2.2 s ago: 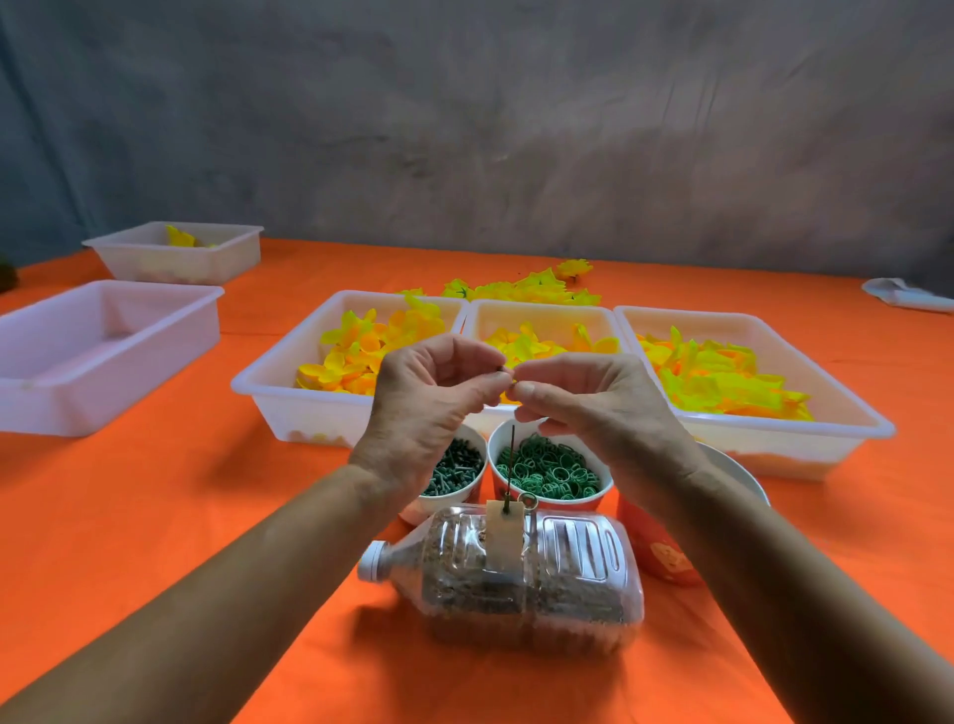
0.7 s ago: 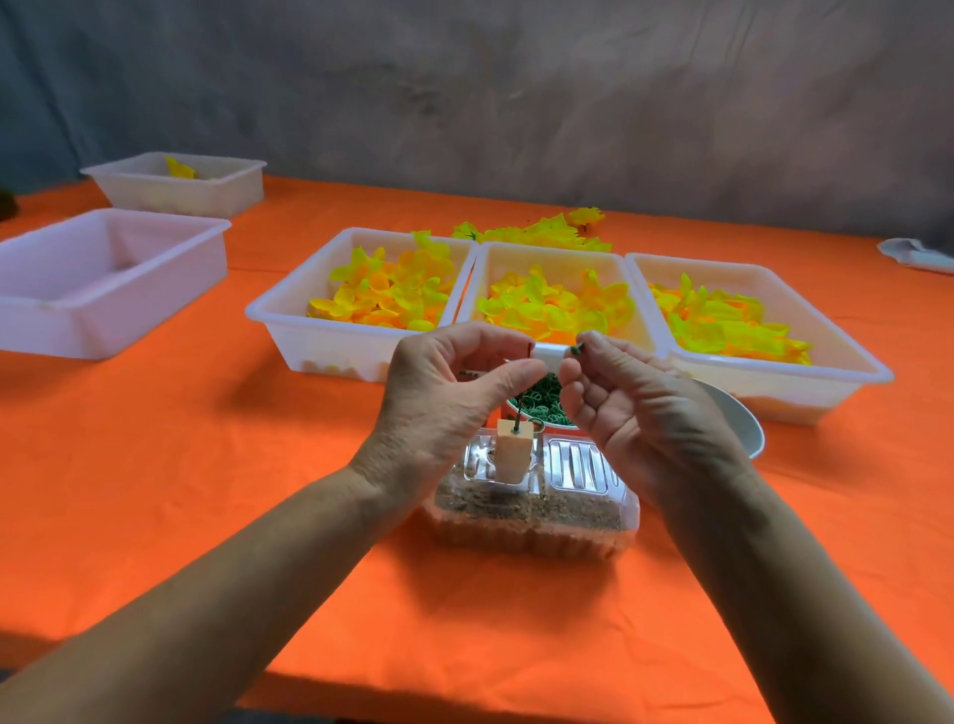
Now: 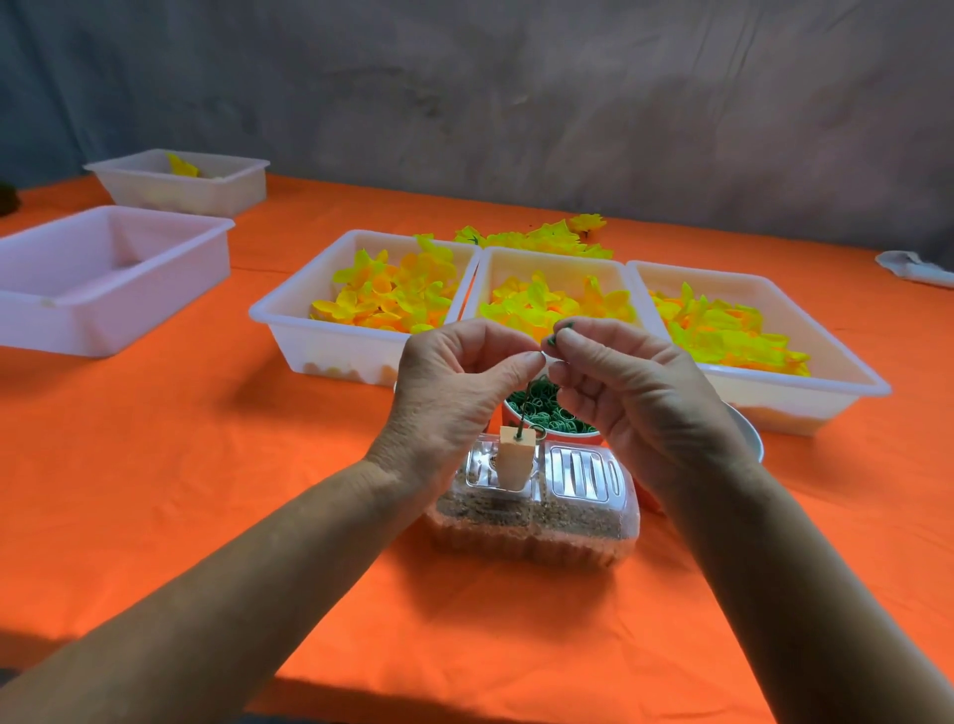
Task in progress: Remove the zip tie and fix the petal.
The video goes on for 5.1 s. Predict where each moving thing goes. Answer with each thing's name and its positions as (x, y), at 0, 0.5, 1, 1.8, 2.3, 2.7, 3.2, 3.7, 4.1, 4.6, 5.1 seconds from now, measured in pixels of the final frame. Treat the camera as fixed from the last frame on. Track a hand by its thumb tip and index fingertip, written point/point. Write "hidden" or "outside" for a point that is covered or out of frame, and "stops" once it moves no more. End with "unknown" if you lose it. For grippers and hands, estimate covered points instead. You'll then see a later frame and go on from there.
small dark green plastic tube: (552, 340) (538, 343) (534, 348) (536, 350) (534, 341) (529, 351) (522, 412) (522, 421) stops
left hand: (544, 357)/(544, 351) (547, 359)/(537, 356) (544, 359)/(534, 359) (546, 360)/(536, 359) (551, 358)/(538, 361) (545, 366)/(534, 364) (514, 397)/(528, 394) (534, 398)/(531, 400) (491, 349)/(487, 367) (442, 302)/(418, 319) (408, 284)/(410, 271)
right hand: (562, 341)/(556, 335) (546, 341)/(537, 332) (535, 344)/(530, 339) (532, 347)/(532, 340) (528, 347)/(527, 340) (529, 360)/(525, 352) (514, 412)/(515, 411) (515, 411)/(515, 412) (518, 426)/(521, 421) (525, 437)/(528, 420) (567, 412)/(562, 399)

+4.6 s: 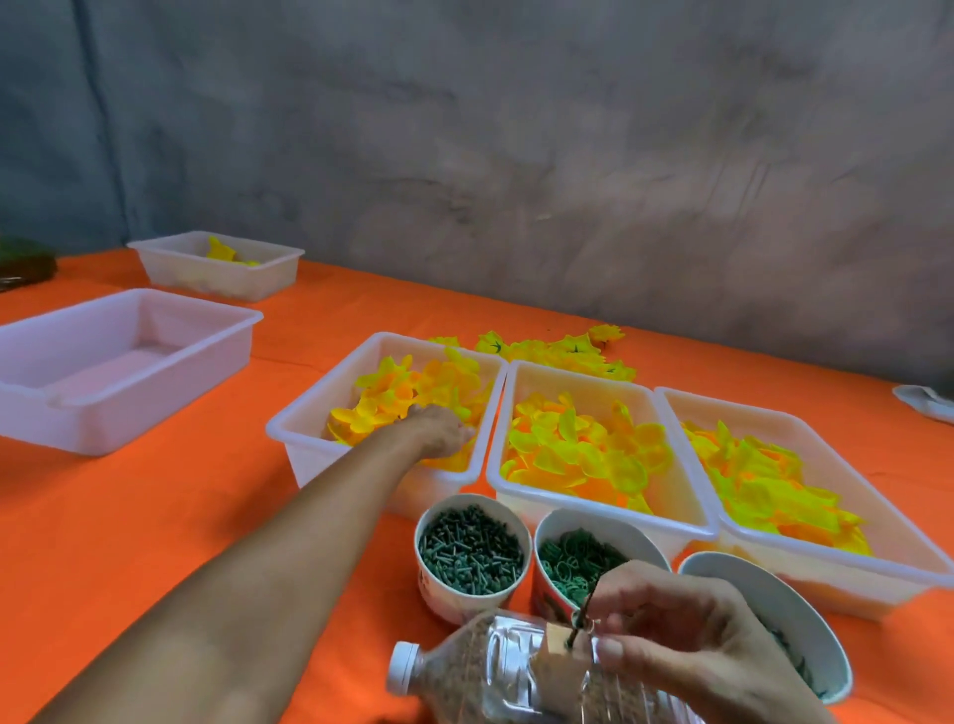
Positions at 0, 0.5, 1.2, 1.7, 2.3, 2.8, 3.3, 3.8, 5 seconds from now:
yellow fabric petal: hidden (432, 398) (547, 397) (627, 457) (646, 467) (626, 501) (648, 521) (644, 541) (614, 556)
left hand: (471, 425)/(441, 437) (438, 404)/(440, 390) (549, 393)/(558, 392) (623, 422)/(631, 447) (641, 492)/(623, 463) (624, 489)/(621, 488) (605, 536)/(593, 508) (613, 566)/(620, 565) (619, 568)/(613, 573)
right hand: (587, 659)/(585, 623) (627, 608)/(620, 590) (615, 452)/(608, 426) (670, 474)/(650, 452) (685, 502)/(675, 457) (642, 508)/(659, 503) (665, 528)/(660, 508) (639, 530)/(645, 523) (618, 568)/(617, 570)

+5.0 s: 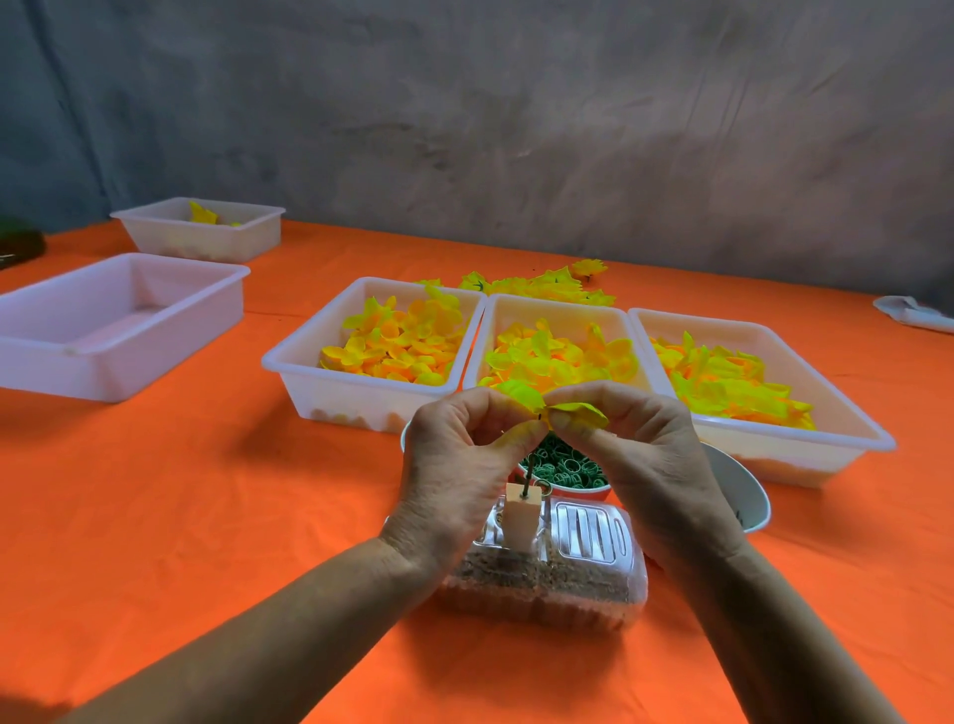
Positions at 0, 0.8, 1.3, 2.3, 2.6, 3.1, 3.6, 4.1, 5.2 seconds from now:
yellow fabric petal: (543, 409) (532, 435) (534, 471) (537, 492) (537, 483) (531, 487) (540, 485) (531, 490) (533, 495)
left hand: (552, 424)/(544, 424) (523, 435)/(510, 399) (521, 452)/(517, 448) (519, 462)/(509, 479) (500, 456)/(509, 466) (514, 460)/(522, 450) (534, 471)/(532, 462) (541, 478)/(525, 475) (534, 482)/(540, 475)
right hand: (544, 416)/(538, 412) (553, 444)/(531, 435) (553, 476)/(526, 458) (557, 473)/(539, 484) (558, 488)/(541, 482) (531, 470)/(528, 459) (540, 461)/(545, 439) (530, 474)/(528, 482) (585, 438)/(574, 425)

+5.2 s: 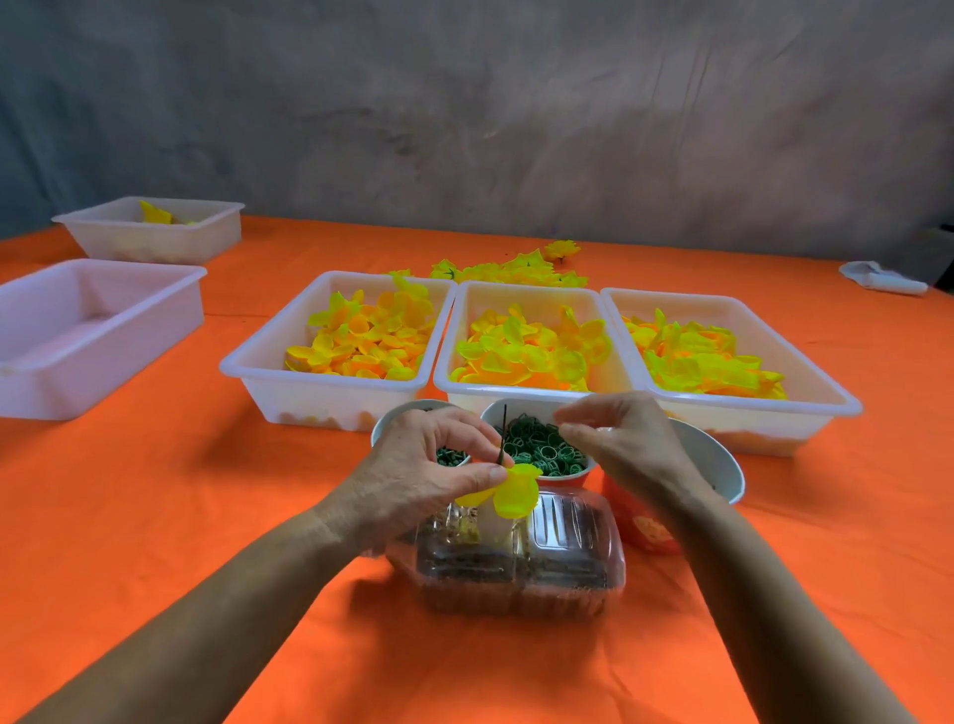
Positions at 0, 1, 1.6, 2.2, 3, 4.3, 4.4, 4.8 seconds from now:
green plastic ring piece: hidden (526, 428) (528, 420) (525, 418) (526, 412) (516, 395) (512, 397) (506, 408)
left hand: (505, 475)/(511, 467) (507, 473)/(512, 469) (509, 472)/(509, 469) (509, 470)/(506, 467) (503, 469)/(502, 460) (514, 425)/(515, 411) (517, 424)/(509, 409) (518, 428)/(496, 398)
right hand: (558, 424)/(546, 413) (531, 431)/(525, 423) (538, 424)/(522, 407) (528, 432)/(519, 404) (533, 424)/(522, 396) (524, 417)/(513, 387) (521, 419)/(508, 389) (511, 427)/(503, 396)

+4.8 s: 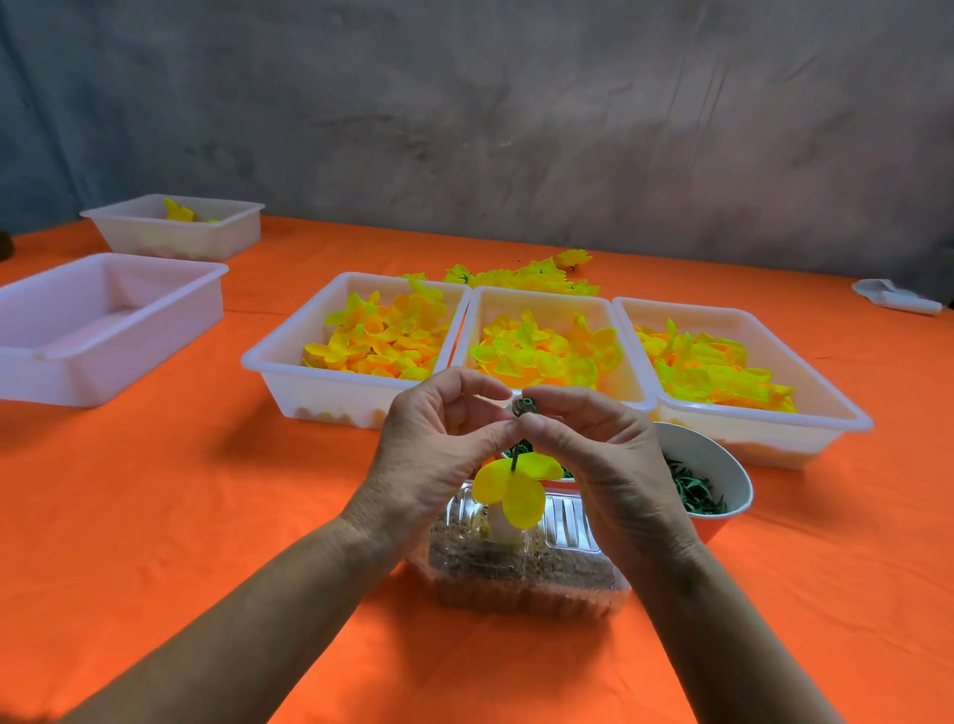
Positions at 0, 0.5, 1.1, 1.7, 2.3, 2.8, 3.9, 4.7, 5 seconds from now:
green plastic ring piece: (523, 408) (523, 411) (523, 411) (522, 416) (520, 424) (518, 450) (513, 459) stops
left hand: (535, 427)/(514, 398) (533, 429)/(515, 397) (532, 429)/(513, 399) (531, 429)/(513, 401) (516, 436)/(511, 407) (508, 442)/(511, 432) (508, 454)/(511, 451) (510, 455)/(510, 455) (511, 459)/(509, 460)
right hand: (529, 425)/(520, 396) (526, 429)/(518, 401) (525, 427)/(517, 398) (523, 434)/(516, 406) (517, 441)/(511, 413) (506, 468)/(511, 439) (512, 465)/(511, 452) (508, 476)/(508, 461) (511, 479)/(508, 468)

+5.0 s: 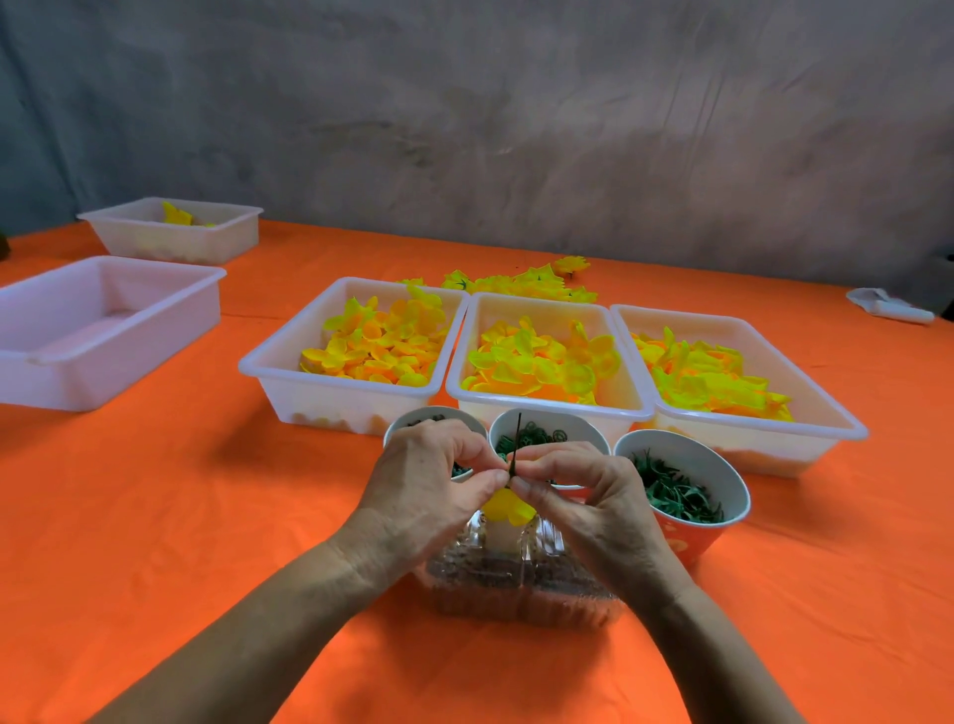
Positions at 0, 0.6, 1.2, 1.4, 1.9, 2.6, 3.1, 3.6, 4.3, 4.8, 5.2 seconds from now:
left hand: (510, 467)/(507, 467) (509, 471)/(509, 458) (520, 471)/(510, 462) (519, 471)/(511, 464) (518, 474)/(509, 469) (518, 474)/(511, 467) (511, 477)/(517, 465) (512, 477)/(510, 468) (519, 477)/(517, 464) (517, 475)/(513, 466) (499, 515)/(498, 471)
right hand: (510, 487)/(507, 476) (524, 474)/(519, 460) (536, 478)/(537, 460) (531, 492)/(537, 465) (523, 501)/(520, 468) (528, 493)/(526, 476) (513, 483)/(511, 472) (505, 481)/(511, 480) (523, 469)/(521, 473) (518, 491)/(520, 472) (528, 508)/(525, 469)

